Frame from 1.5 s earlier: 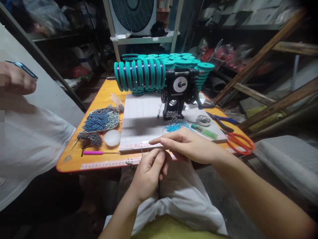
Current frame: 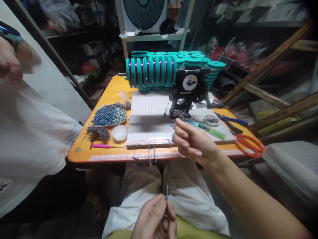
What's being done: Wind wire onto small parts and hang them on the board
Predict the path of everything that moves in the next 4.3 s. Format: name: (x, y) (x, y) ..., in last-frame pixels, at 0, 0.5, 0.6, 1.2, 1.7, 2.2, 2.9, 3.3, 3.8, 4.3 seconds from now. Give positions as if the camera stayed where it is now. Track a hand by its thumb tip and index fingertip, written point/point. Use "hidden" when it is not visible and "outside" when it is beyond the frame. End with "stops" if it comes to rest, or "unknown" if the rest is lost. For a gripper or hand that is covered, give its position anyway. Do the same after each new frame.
thin wire rig with dark sinker and blue sleeve: (167, 202) (166, 199) (165, 201) (163, 196) hidden hidden (164, 189) (161, 188) (164, 193) (168, 190)
left hand: (166, 198)/(172, 217) (165, 198)/(167, 208) (164, 199)/(164, 210) (162, 196)/(163, 207) (171, 144)/(173, 133) (175, 143)/(179, 156) (165, 172)/(176, 186) (162, 168)/(175, 170) (165, 175)/(170, 193) (168, 175)/(170, 180)
right hand: (176, 121)/(182, 138) (176, 121)/(181, 138) (176, 121)/(181, 137) (175, 120)/(179, 137) (176, 128)/(163, 128) (176, 113)/(180, 132) (174, 114)/(179, 132) (173, 113)/(179, 131) (172, 114)/(176, 133) (175, 112)/(179, 132)

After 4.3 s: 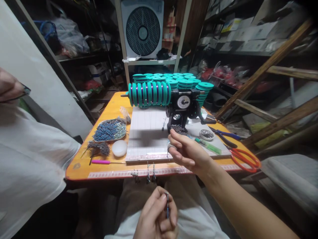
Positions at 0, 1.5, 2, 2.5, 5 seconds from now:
thin wire rig with dark sinker and blue sleeve: (168, 209) hidden hidden (161, 207) hidden
left hand: (167, 193)/(170, 198) (171, 154)/(174, 162) (165, 176)/(167, 187) (158, 184)/(166, 193) unknown
right hand: (171, 130)/(176, 148) (172, 129)/(172, 149) (169, 130)/(173, 148) (169, 130)/(173, 147) (167, 118)/(166, 106)

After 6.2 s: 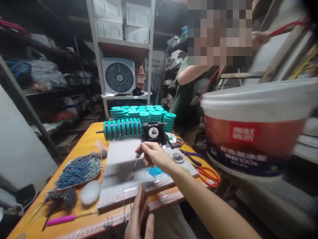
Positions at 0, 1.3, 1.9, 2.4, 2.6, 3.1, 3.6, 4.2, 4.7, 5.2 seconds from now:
thin wire rig with dark sinker: (134, 169) (150, 183) (143, 221) outside outside outside outside hidden hidden hidden
right hand: (140, 143)/(135, 152) (154, 151)/(152, 163) (142, 175)/(133, 189) (140, 185)/(143, 205) (141, 185)/(144, 203) (140, 188)/(145, 203) (141, 185)/(134, 198) (140, 184)/(137, 188) (143, 166)/(146, 183) (147, 161)/(154, 176)

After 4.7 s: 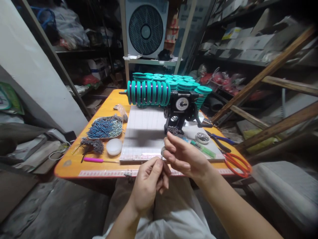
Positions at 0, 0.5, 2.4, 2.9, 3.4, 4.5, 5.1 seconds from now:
thin wire rig with dark sinker: hidden hidden outside outside outside hidden (166, 220)
left hand: (163, 160)/(169, 173) (163, 190)/(172, 212) unknown
right hand: (167, 134)/(169, 152) (172, 131)/(178, 147) outside (151, 235)/outside (156, 238)/outside (171, 129)/(173, 145) (174, 127)/(177, 144)

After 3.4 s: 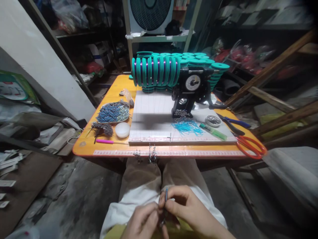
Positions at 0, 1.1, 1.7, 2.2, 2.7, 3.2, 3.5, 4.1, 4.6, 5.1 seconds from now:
thin wire rig with dark sinker: (163, 214) hidden (172, 191) (171, 186) (169, 181) (172, 180) (173, 182) (175, 185) (176, 189) (168, 182)
left hand: (159, 205)/(165, 210) (177, 136)/(181, 146) (174, 170)/(181, 181) (175, 175)/(173, 181) (171, 176)/(169, 180) (174, 179)/(175, 185) (172, 147)/(174, 141) (177, 129)/(181, 141) (177, 161)/(182, 175) (169, 169)/(177, 168)
right hand: (164, 205)/(159, 209) (180, 108)/(181, 126) (183, 106)/(186, 124) (184, 110)/(173, 125) (172, 176)/(168, 175) (176, 174)/(173, 178) (184, 176)/(180, 175) (178, 105)/(178, 121) (181, 104)/(185, 120) (179, 120)/(168, 131)

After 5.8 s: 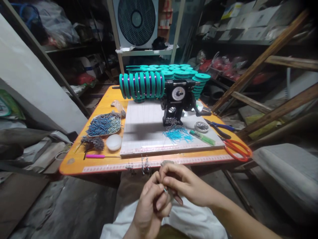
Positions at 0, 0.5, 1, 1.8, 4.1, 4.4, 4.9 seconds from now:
thin wire rig with dark sinker: (166, 191) (160, 174) hidden hidden hidden hidden hidden
left hand: (166, 182)/(163, 183) (162, 179)/(162, 178) (135, 123)/(146, 117) (150, 61)/(144, 75) unknown
right hand: (164, 178)/(163, 182) (163, 63)/(161, 66) (152, 57)/(150, 75) (150, 65)/(158, 79) (138, 101)/(140, 114) (144, 100)/(143, 104) (147, 102)/(143, 104)

